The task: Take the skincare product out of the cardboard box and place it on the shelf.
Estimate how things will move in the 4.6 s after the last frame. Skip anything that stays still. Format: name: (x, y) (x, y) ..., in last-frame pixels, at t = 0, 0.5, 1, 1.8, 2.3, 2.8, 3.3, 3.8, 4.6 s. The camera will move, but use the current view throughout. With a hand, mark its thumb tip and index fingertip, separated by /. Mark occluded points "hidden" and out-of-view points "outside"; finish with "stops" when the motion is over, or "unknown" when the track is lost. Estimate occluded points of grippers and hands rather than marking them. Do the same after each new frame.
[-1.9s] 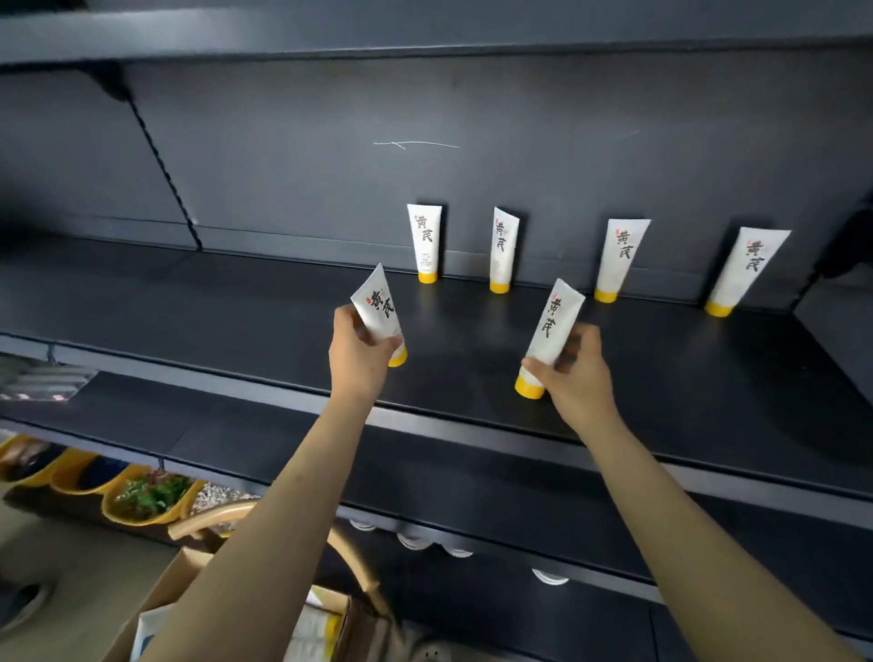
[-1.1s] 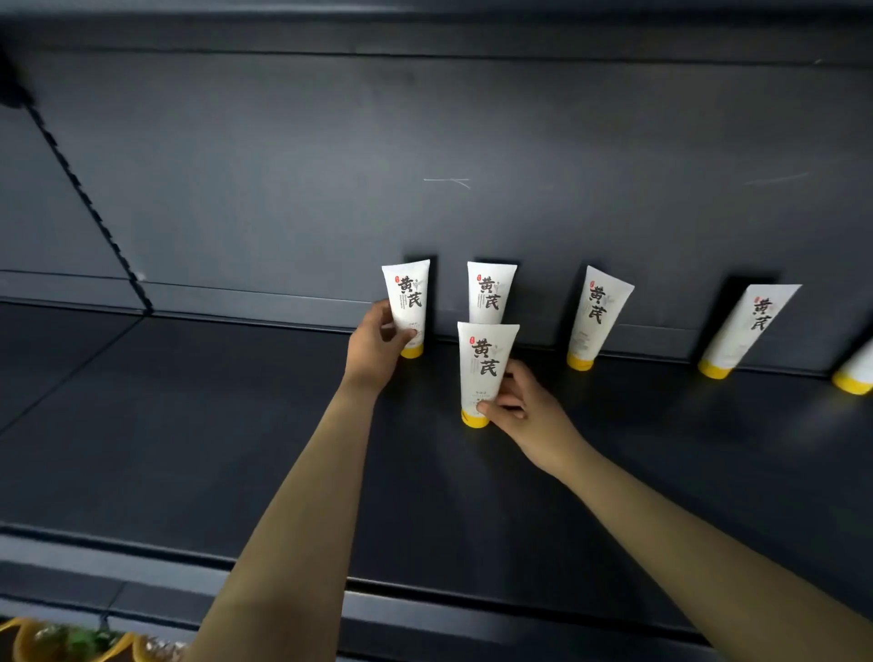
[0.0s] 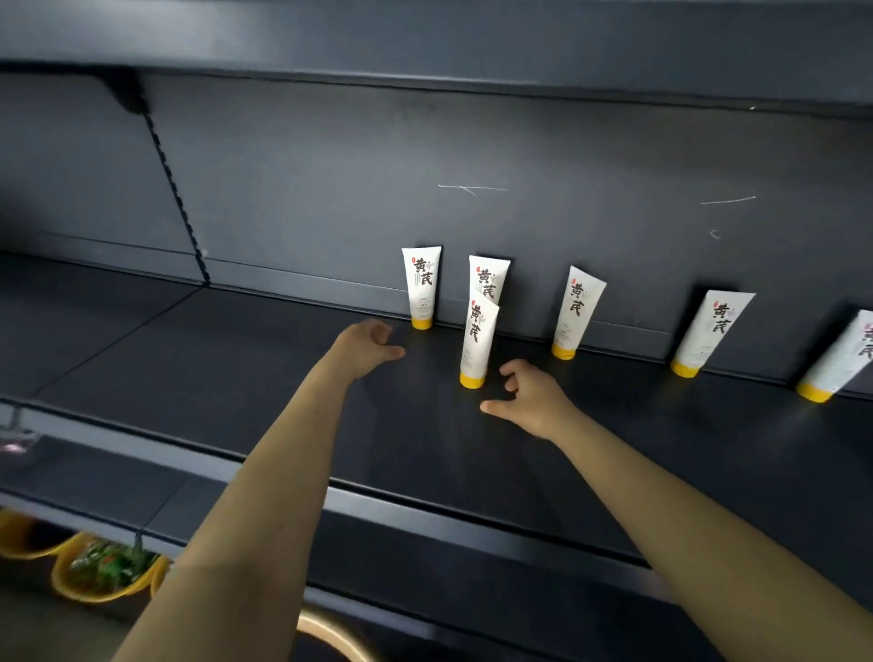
left hand: (403, 352)/(390, 331) (452, 572)/(432, 519) outside outside outside outside outside outside outside
right hand: (480, 406)/(499, 369) (603, 619)/(572, 517) outside outside outside outside outside outside outside

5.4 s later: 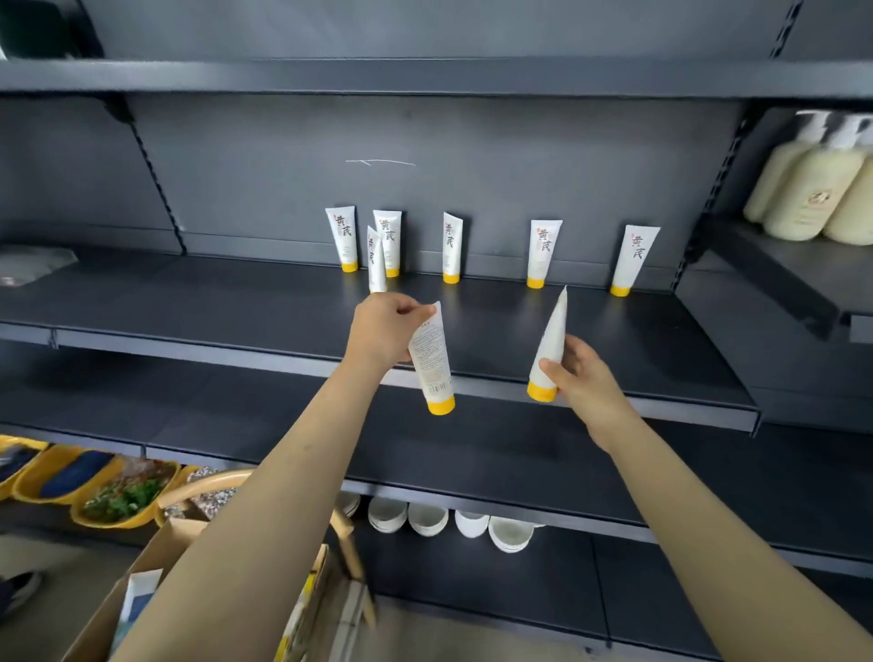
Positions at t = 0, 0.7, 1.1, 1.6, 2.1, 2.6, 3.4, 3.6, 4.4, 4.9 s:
white tube with yellow cap: (431, 359) (447, 276) (446, 279) (450, 262) stops
white tube with yellow cap: (551, 347) (537, 286) (541, 277) (545, 273) stops
left hand: (431, 305)/(428, 318) (453, 250)/(448, 253) (453, 302)/(443, 282) (454, 285)/(444, 271) (452, 293)/(446, 275) (447, 310)/(432, 289) (324, 393)/(304, 357) (236, 443)/(217, 397) outside/(143, 637) outside/(215, 649)
right hand: (541, 360)/(548, 335) (528, 303)/(546, 284) (527, 300)/(550, 277) (526, 299)/(549, 285) (528, 301)/(543, 289) (519, 316)/(541, 299) (413, 385)/(394, 340) (336, 414)/(318, 362) (234, 603)/(226, 569) (268, 622)/(262, 600)

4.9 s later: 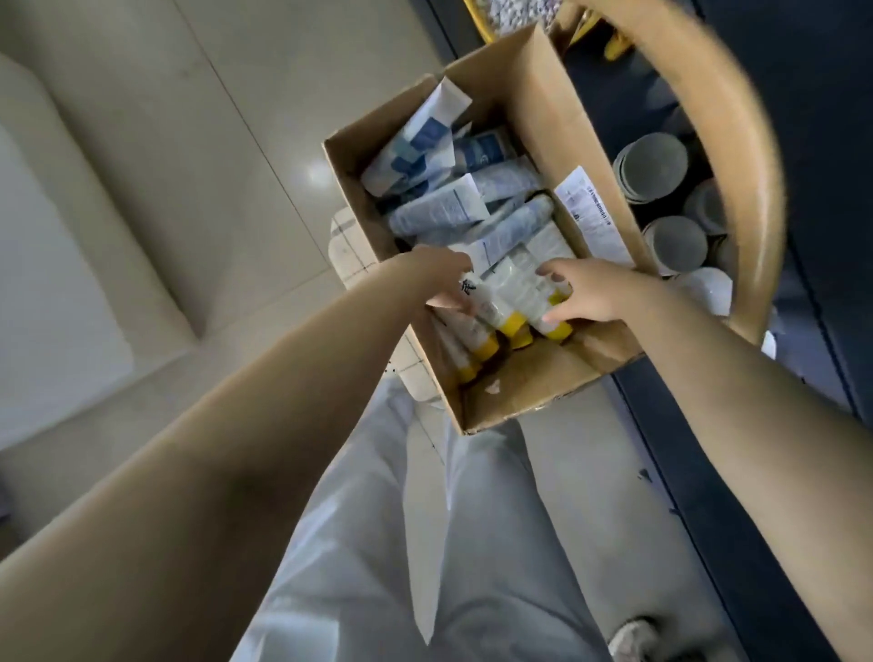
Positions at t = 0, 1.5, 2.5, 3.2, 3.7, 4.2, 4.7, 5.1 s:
white tube with yellow cap: (468, 329) (481, 315) hidden hidden hidden hidden hidden hidden
left hand: (475, 312)/(465, 265) (475, 292)/(475, 282) unknown
right hand: (538, 319)/(537, 268) (532, 282)/(526, 261) unknown

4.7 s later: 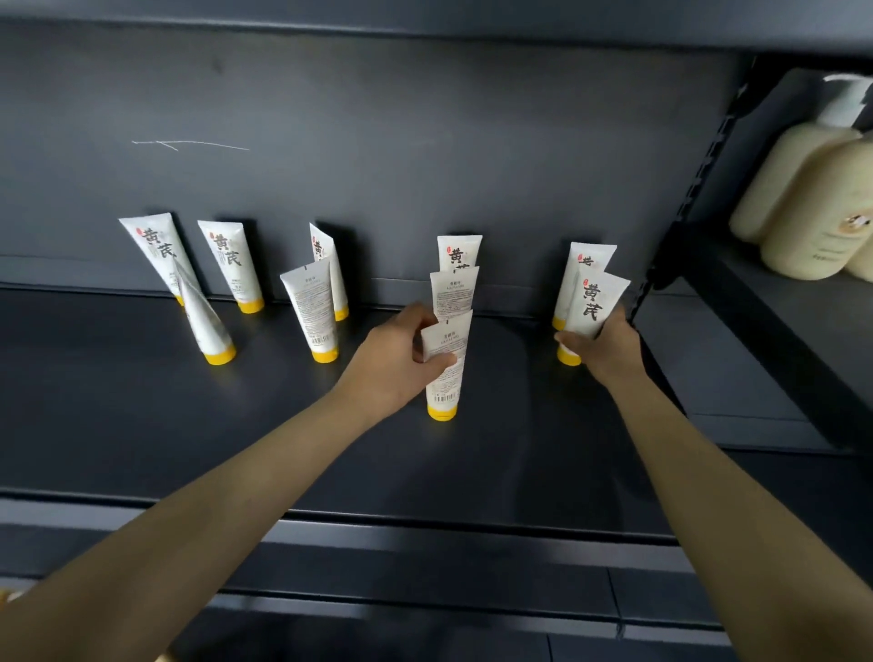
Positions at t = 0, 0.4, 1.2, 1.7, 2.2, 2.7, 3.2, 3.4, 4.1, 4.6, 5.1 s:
left hand: (453, 355)/(438, 330) (459, 352)/(437, 328) (260, 594)/(251, 518) outside outside outside outside outside outside outside outside
right hand: (561, 335)/(599, 312) (563, 335)/(592, 312) (450, 585)/(455, 509) outside outside outside outside outside outside outside outside

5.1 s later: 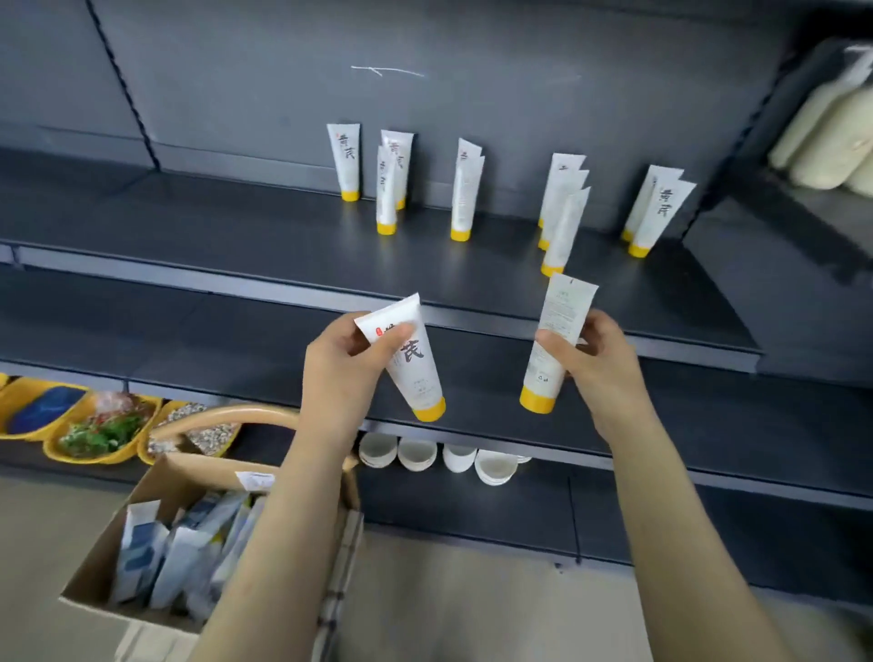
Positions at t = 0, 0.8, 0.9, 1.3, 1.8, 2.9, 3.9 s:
white tube with yellow cap: (408, 358) (562, 254) (566, 247) (577, 244) (656, 263) (691, 271) (691, 271)
white tube with yellow cap: (555, 344) (688, 268) (680, 257) (667, 243) (670, 232) stops
left hand: (405, 325)/(398, 329) (571, 228)/(562, 225) (575, 225)/(568, 219) (585, 228)/(578, 222) (668, 246)/(661, 238) (642, 334)/(621, 308) (161, 632)/(126, 586)
right hand: (538, 330)/(556, 311) (681, 245)/(697, 248) (669, 238)/(688, 236) (650, 251)/(673, 229) (657, 248)/(673, 227) (705, 351)/(694, 327) (262, 546)/(222, 492)

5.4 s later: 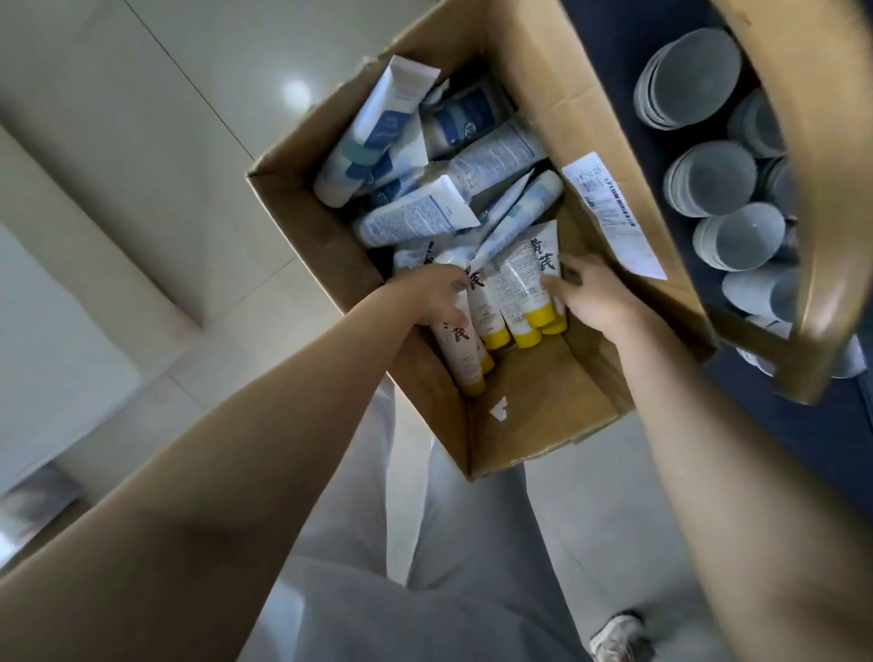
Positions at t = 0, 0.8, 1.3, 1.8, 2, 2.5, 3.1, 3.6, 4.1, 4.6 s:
white tube with yellow cap: (532, 273) (551, 308) hidden hidden hidden hidden hidden hidden hidden hidden

